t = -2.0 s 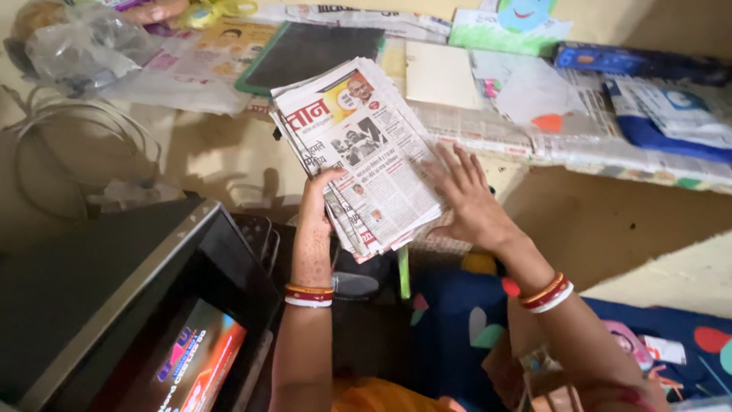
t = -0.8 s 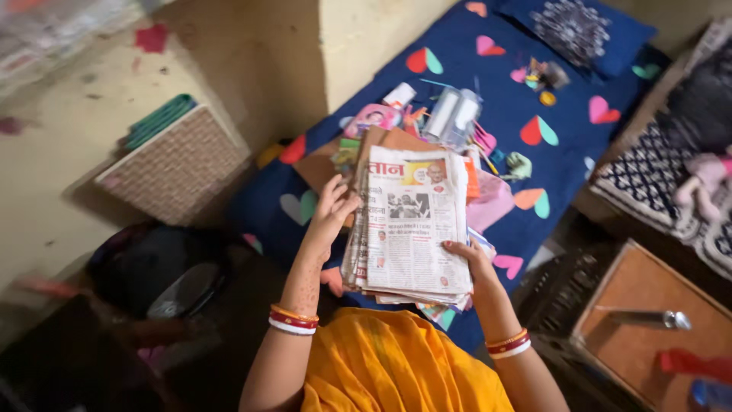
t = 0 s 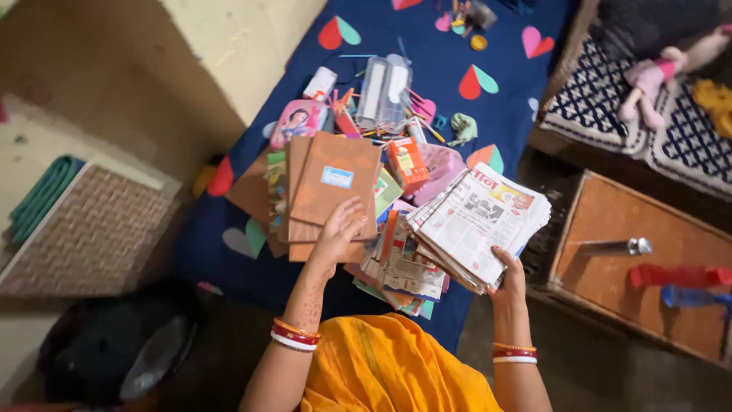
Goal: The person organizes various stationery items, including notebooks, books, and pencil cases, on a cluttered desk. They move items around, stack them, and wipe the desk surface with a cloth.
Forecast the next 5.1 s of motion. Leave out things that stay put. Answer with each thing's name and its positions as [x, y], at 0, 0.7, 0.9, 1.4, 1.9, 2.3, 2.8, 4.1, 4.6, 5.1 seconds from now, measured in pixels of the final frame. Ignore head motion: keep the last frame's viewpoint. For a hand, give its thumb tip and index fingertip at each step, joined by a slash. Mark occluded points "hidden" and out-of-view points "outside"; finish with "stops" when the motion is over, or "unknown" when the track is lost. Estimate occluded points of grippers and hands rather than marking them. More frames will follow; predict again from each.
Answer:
stack of folded newspapers: [480, 224] [507, 185] [508, 156] [492, 108] stops
light green cloth: [463, 127] [463, 127] [463, 127] [460, 141] [456, 156] [461, 150] [389, 173] [131, 256] outside outside
left hand: [363, 219]/[360, 200] [412, 183]/[416, 173] [424, 177]/[427, 168] [432, 168]/[435, 161] [430, 172]/[433, 166] [424, 167]/[429, 167] [363, 169]/[371, 159] outside outside outside
right hand: [496, 250]/[495, 238] [509, 198]/[513, 193] [510, 166]/[511, 164] [484, 126]/[479, 129] [465, 146]/[464, 148] [479, 182]/[478, 179] [434, 222]/[436, 219] [135, 206]/[125, 202] outside outside

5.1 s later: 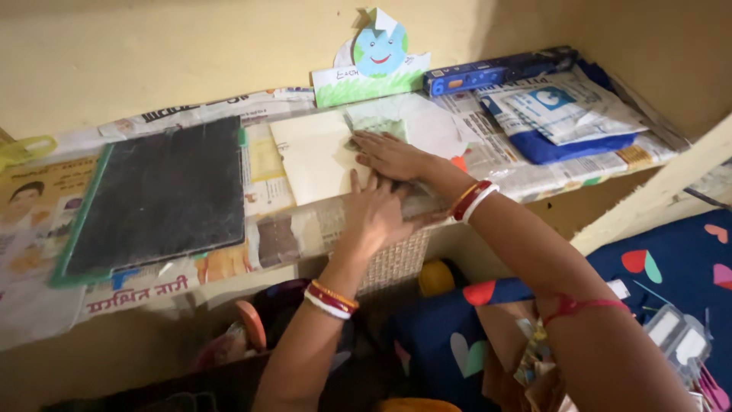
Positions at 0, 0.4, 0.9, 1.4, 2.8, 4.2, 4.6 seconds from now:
light green cloth: [383, 134] [379, 119] [419, 112] [460, 126] [541, 177] [527, 89] [588, 86]
left hand: [440, 220]/[407, 178] [440, 223]/[417, 171] [439, 221]/[418, 170] [444, 224]/[420, 175] [446, 226]/[424, 175] [605, 187]/[580, 135] [608, 188]/[582, 135]
right hand: [358, 160]/[353, 136] [359, 135]/[358, 115] [385, 126]/[399, 107] [418, 139]/[439, 117] [553, 205]/[536, 181] [543, 114]/[529, 96] [589, 108]/[579, 88]

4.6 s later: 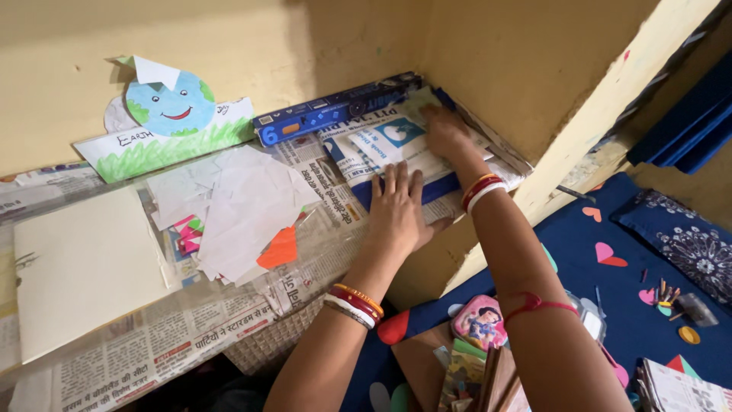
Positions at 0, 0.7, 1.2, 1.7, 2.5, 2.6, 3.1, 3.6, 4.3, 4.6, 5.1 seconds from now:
light green cloth: [426, 105] [499, 155] [447, 192] [509, 174] [491, 169] [469, 161] [334, 124] [295, 149] [324, 199] [337, 213] [410, 188]
left hand: [450, 219]/[415, 166] [455, 219]/[420, 168] [450, 226]/[422, 169] [453, 222]/[420, 170] [428, 211]/[398, 172] [427, 221]/[388, 180] [366, 247]/[313, 204] [363, 250]/[304, 205] [368, 271]/[311, 209] [365, 273]/[315, 219] [370, 253]/[315, 202]
right hand: [432, 127]/[420, 108] [505, 187]/[499, 165] [474, 227]/[448, 197] [529, 196]/[510, 166] [513, 185]/[504, 148] [487, 175]/[479, 141] [348, 131]/[334, 109] [314, 173]/[298, 152] [355, 225]/[329, 197] [366, 242]/[342, 213] [427, 186]/[416, 169]

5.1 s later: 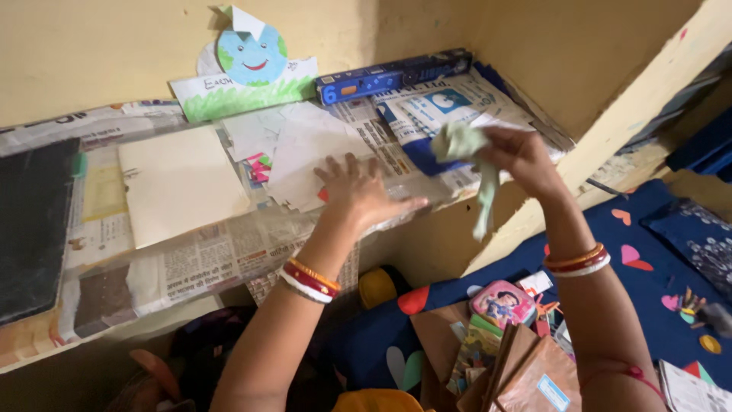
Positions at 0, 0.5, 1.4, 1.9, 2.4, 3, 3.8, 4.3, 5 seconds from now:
light green cloth: [464, 152] [429, 111] [430, 125] [475, 154] [596, 292] outside [566, 386] [528, 329] [470, 281]
long blue box: [395, 76] [402, 74] [419, 60] [484, 64] [694, 247] [594, 387] [583, 401] [615, 395] [615, 395]
left hand: [422, 204]/[374, 156] [337, 86]/[319, 76] [379, 76]/[353, 49] [440, 80]/[430, 42] [566, 273]/[563, 251] outside/[567, 400] [551, 393]/[545, 374] [523, 294]/[526, 296] [473, 233]/[473, 227]
right hand: [482, 151]/[473, 134] [433, 89]/[431, 66] [440, 110]/[432, 98] [492, 141]/[477, 119] [675, 258]/[623, 231] [573, 381]/[600, 370] [569, 378]/[582, 368] [550, 323]/[541, 306] [505, 278]/[494, 272]

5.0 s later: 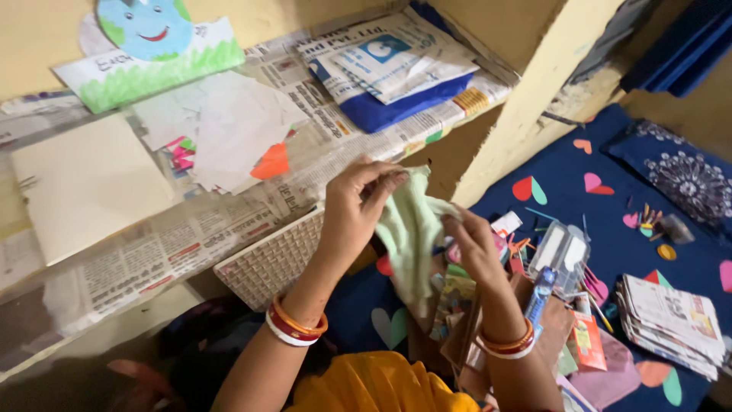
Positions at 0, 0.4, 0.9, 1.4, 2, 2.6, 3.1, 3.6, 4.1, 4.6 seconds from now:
light green cloth: [412, 229] [405, 198] [485, 127] [358, 33] [324, 46] [363, 21] [416, 23] [424, 42] [450, 96] [498, 80]
left hand: [400, 181]/[401, 175] [315, 141]/[345, 150] [422, 163]/[417, 135] [428, 124]/[391, 78] [426, 118]/[382, 81] [427, 123]/[395, 86] [425, 124]/[395, 85] [430, 131]/[399, 84] [429, 150]/[399, 84] [428, 153]/[400, 88]
right hand: [449, 220]/[439, 217] [496, 185]/[485, 186] [522, 79]/[507, 58] [350, 15]/outside [329, 76]/[317, 58] [354, 46]/[354, 27] [390, 44]/[405, 29] [436, 91]/[428, 60] [459, 141]/[441, 111] [493, 117]/[483, 90]

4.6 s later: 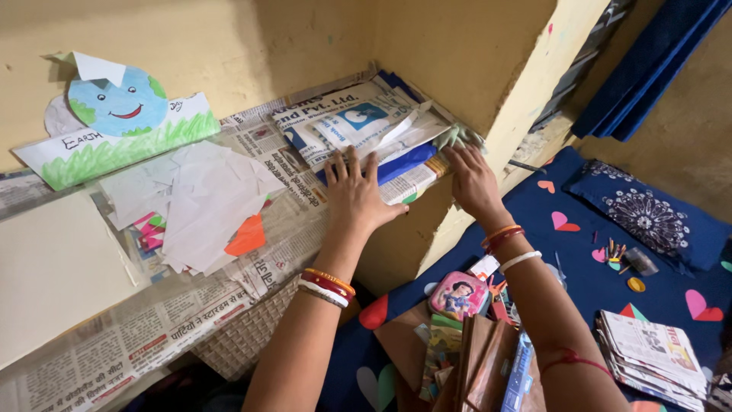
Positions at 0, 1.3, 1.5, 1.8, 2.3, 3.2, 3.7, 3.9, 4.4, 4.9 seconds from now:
light green cloth: [460, 138] [289, 153] [187, 170] [177, 207] [186, 166] [255, 146] [279, 196] [278, 217] [351, 208] [374, 181]
left hand: [403, 211]/[370, 151] [305, 243]/[250, 196] [298, 248]/[240, 210] [295, 249]/[253, 223] [296, 249]/[236, 210] [293, 257]/[239, 200] [296, 261]/[242, 203] stops
right hand: [460, 171]/[447, 148] [318, 175]/[272, 141] [217, 198]/[162, 181] [177, 237]/[163, 221] [195, 197]/[183, 175] [252, 185]/[245, 170] [275, 232]/[274, 193] [294, 251]/[274, 223] [384, 218]/[360, 209] [394, 179]/[374, 170]

